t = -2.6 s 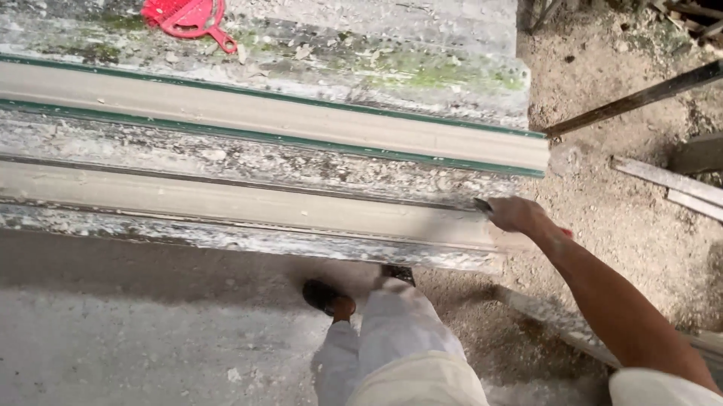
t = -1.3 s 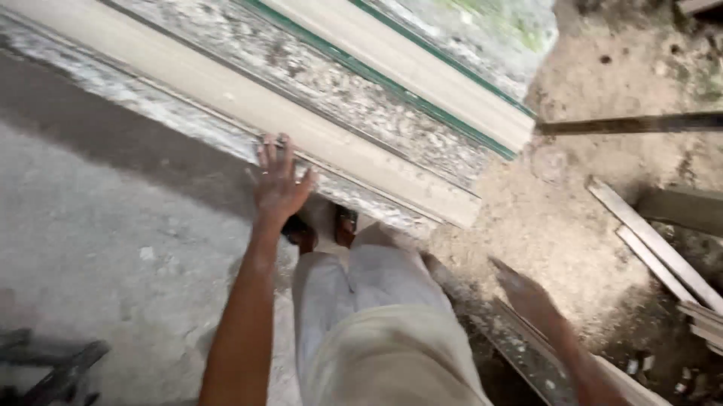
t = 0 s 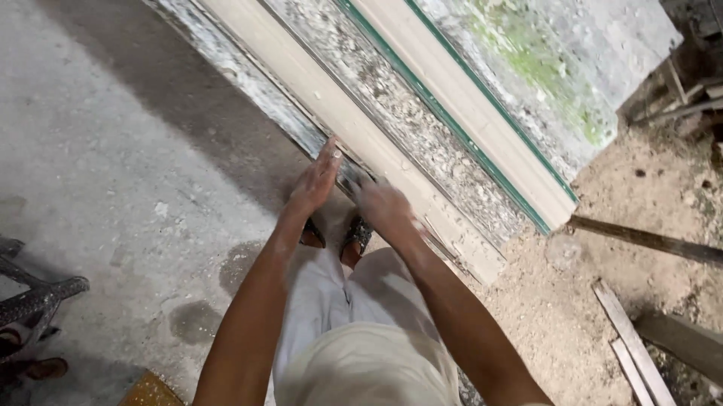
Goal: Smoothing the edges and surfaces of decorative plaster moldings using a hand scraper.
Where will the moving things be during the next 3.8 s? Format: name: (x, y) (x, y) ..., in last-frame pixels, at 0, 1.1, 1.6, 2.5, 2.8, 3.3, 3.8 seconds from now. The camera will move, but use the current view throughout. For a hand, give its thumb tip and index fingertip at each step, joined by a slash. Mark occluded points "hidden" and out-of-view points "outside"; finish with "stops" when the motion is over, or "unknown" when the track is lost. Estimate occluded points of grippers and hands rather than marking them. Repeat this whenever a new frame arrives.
metal hand scraper with red handle: (373, 196) (267, 109) outside outside outside outside outside
left hand: (342, 158)/(335, 139) (79, 204)/(90, 207) outside outside outside outside outside
right hand: (362, 205)/(361, 186) (246, 99)/(263, 99) outside outside outside outside outside

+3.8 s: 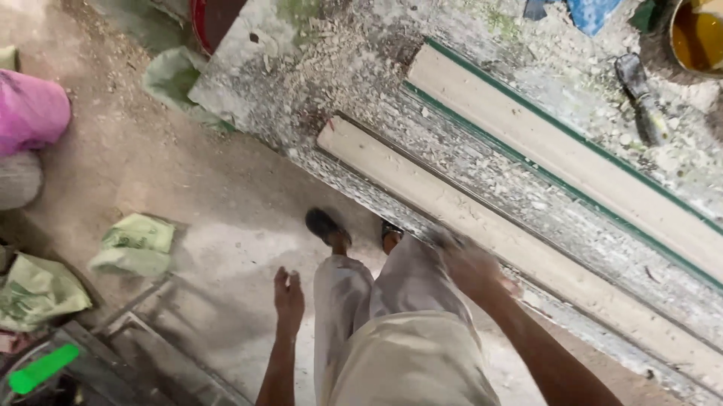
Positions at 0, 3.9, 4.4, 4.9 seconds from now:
metal hand scraper with red handle: (459, 250) outside outside outside
right hand: (449, 259)/(443, 239) outside outside outside

